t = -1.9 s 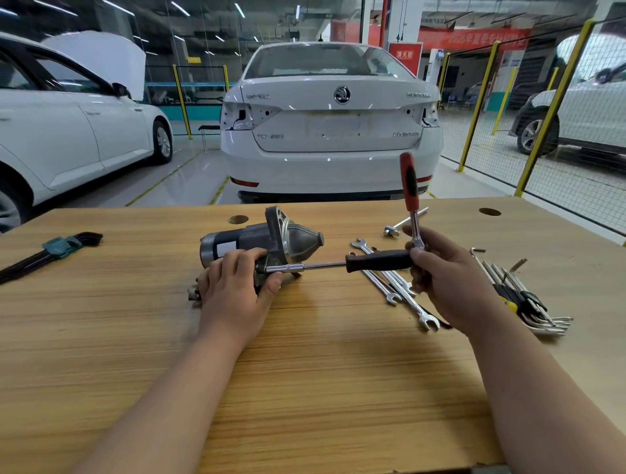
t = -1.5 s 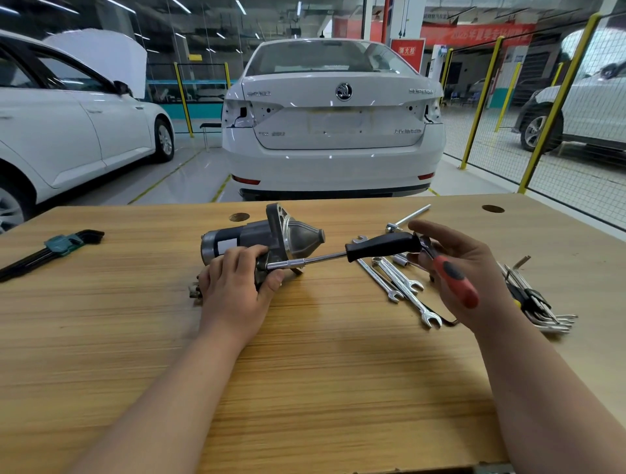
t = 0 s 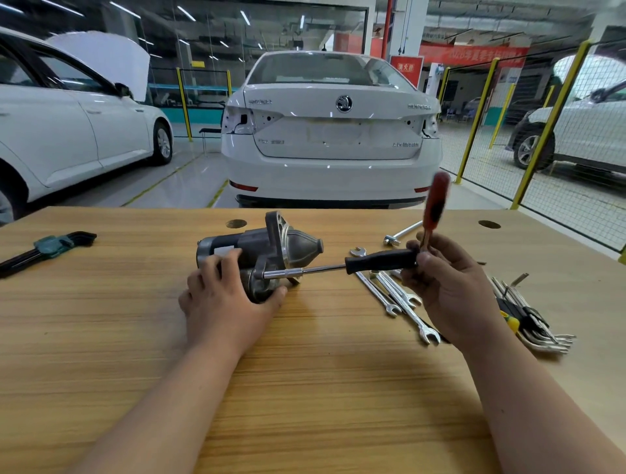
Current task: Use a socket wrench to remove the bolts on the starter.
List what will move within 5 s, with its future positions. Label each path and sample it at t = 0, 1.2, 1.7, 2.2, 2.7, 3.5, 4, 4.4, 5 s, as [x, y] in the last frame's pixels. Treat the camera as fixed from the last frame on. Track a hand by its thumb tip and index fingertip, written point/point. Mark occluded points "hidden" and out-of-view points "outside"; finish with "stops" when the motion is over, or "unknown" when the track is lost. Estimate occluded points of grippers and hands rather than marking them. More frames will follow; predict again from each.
red-handled ratchet wrench with black socket extension: [385, 260] [383, 267] [383, 271] [384, 276] [383, 264] [402, 277] [392, 284] [389, 284] [387, 278]
left hand: [282, 288]/[237, 252] [283, 286]/[253, 258] [284, 287]/[253, 258] [283, 289]/[253, 258] [285, 289]/[250, 257] [282, 289]/[247, 260] [274, 281]/[246, 262] stops
right hand: [413, 257]/[410, 241] [400, 242]/[401, 236] [395, 267]/[399, 232] [403, 245]/[395, 255] [397, 263]/[397, 237] [421, 253]/[414, 252] [406, 263]/[400, 264] [402, 267]/[396, 268] [403, 252]/[396, 254]

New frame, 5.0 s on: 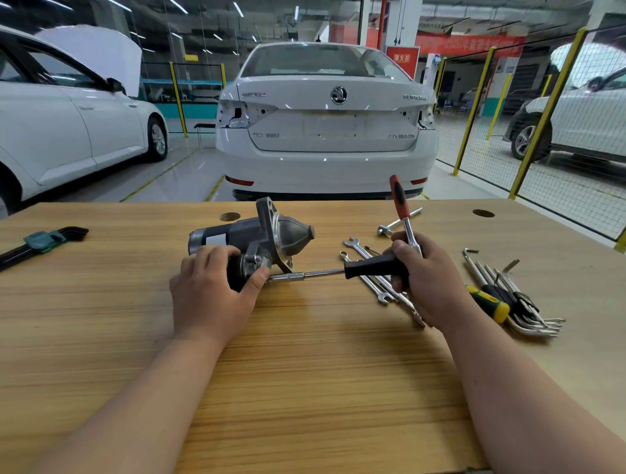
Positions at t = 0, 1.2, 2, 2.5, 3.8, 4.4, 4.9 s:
red-handled ratchet wrench with black socket extension: [379, 266] [373, 275] [376, 277] [379, 285] [379, 283] [378, 265] [374, 272]
left hand: [262, 268]/[235, 255] [268, 278]/[232, 257] [280, 287]/[231, 259] [280, 288]/[233, 257] [280, 284]/[232, 256] [278, 280]/[229, 255] [275, 281]/[230, 255]
right hand: [394, 240]/[387, 242] [384, 254]/[385, 246] [391, 255]/[383, 249] [402, 260]/[396, 273] [402, 250]/[405, 290] [398, 273]/[393, 252] [398, 263]/[396, 253]

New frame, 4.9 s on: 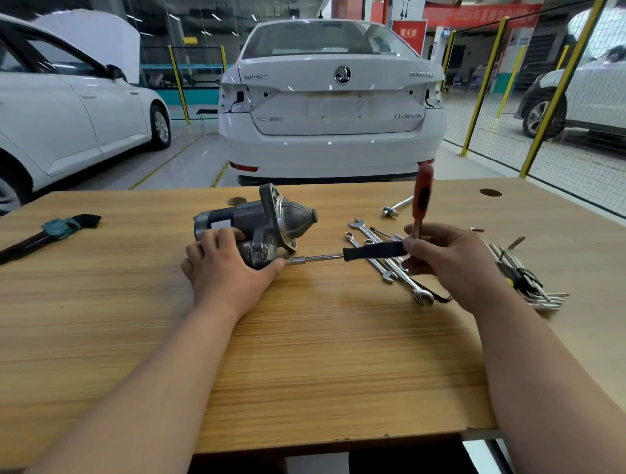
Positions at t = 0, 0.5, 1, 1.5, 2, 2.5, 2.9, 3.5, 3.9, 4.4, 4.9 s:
right hand: [403, 242]/[401, 232] [405, 233]/[397, 244] [403, 248]/[401, 227] [407, 223]/[402, 259] [402, 253]/[393, 238] [406, 227]/[399, 240] [407, 230]/[396, 240] [403, 245]/[399, 231] [405, 230]/[397, 244] [401, 251]/[392, 232] [405, 226]/[399, 245]

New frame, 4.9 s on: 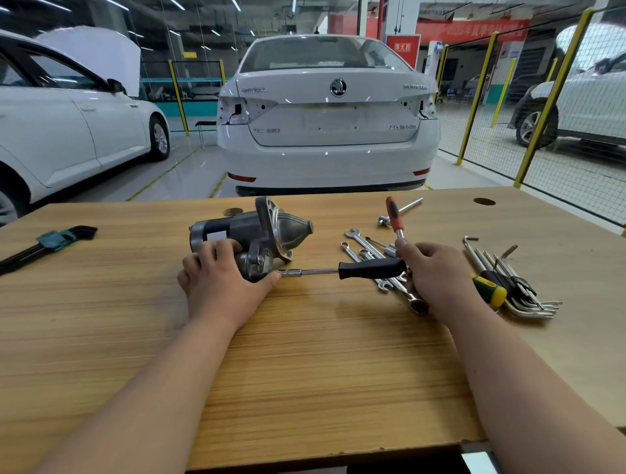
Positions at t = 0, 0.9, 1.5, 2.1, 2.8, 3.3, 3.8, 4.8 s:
left hand: [278, 274]/[236, 248] [275, 270]/[236, 248] [273, 268]/[234, 247] [274, 263]/[232, 246] [277, 265]/[234, 247] [275, 265]/[233, 246] [274, 260]/[232, 242] [277, 257]/[233, 240]
right hand: [398, 235]/[393, 255] [392, 241]/[389, 253] [391, 261]/[383, 253] [387, 249]/[381, 251] [386, 250]/[385, 254] [391, 248]/[382, 245] [394, 236]/[389, 248] [390, 249]/[389, 241]

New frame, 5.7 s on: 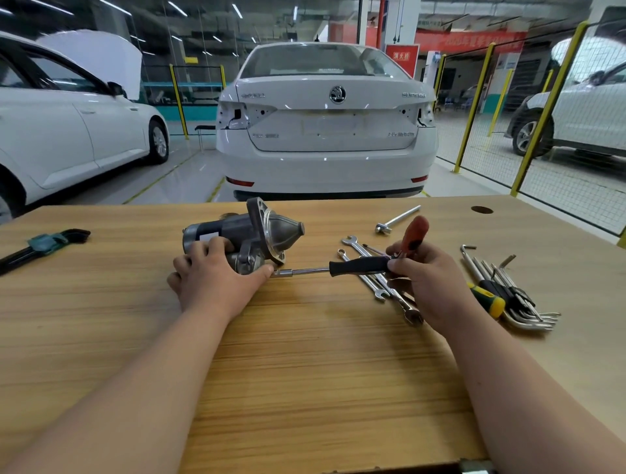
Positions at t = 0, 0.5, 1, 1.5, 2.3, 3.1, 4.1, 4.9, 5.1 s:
red-handled ratchet wrench with black socket extension: [365, 265] [366, 272] [373, 269] [389, 258] [372, 262] stops
left hand: [272, 265]/[227, 246] [271, 265]/[227, 246] [269, 268]/[230, 252] [271, 270]/[232, 252] [274, 276]/[234, 256] [273, 273]/[235, 256] [274, 270]/[221, 258] stops
right hand: [388, 263]/[384, 253] [384, 255]/[382, 256] [390, 258]/[388, 253] [413, 231]/[406, 239] [392, 238]/[387, 244] [396, 240]/[380, 233] [391, 234]/[381, 246] [392, 248]/[384, 238] [400, 223]/[388, 252]

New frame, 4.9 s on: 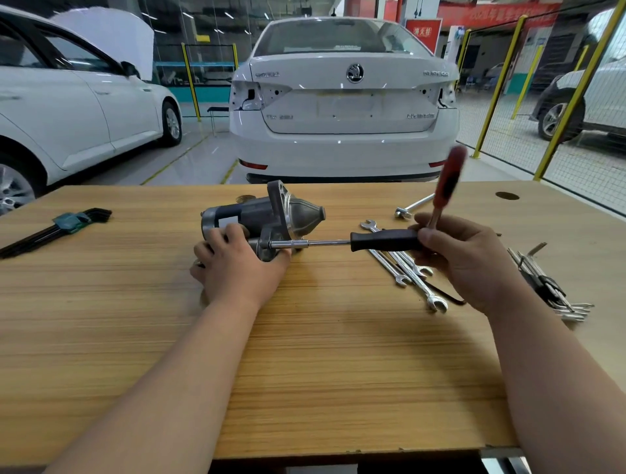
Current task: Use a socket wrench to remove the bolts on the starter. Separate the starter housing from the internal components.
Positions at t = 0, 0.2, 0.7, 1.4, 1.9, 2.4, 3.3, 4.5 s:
red-handled ratchet wrench with black socket extension: [391, 239] [392, 243] [392, 239] [393, 242] [382, 214] [397, 238] [392, 282] [392, 282]
gray metal starter motor: [260, 222] [261, 222] [260, 222] [259, 221] [257, 218] [256, 224] [252, 236] [256, 219]
left hand: [289, 249]/[243, 237] [289, 249]/[244, 239] [288, 249]/[244, 237] [291, 247]/[245, 237] [277, 244]/[235, 229] [282, 264]/[241, 231] [255, 286]/[231, 242] [260, 251]/[227, 224]
right hand: [416, 232]/[410, 222] [426, 207]/[412, 237] [418, 228]/[414, 213] [428, 211]/[411, 237] [407, 192]/[396, 185] [423, 207]/[413, 222] [255, 263]/[272, 275] [267, 252]/[266, 259]

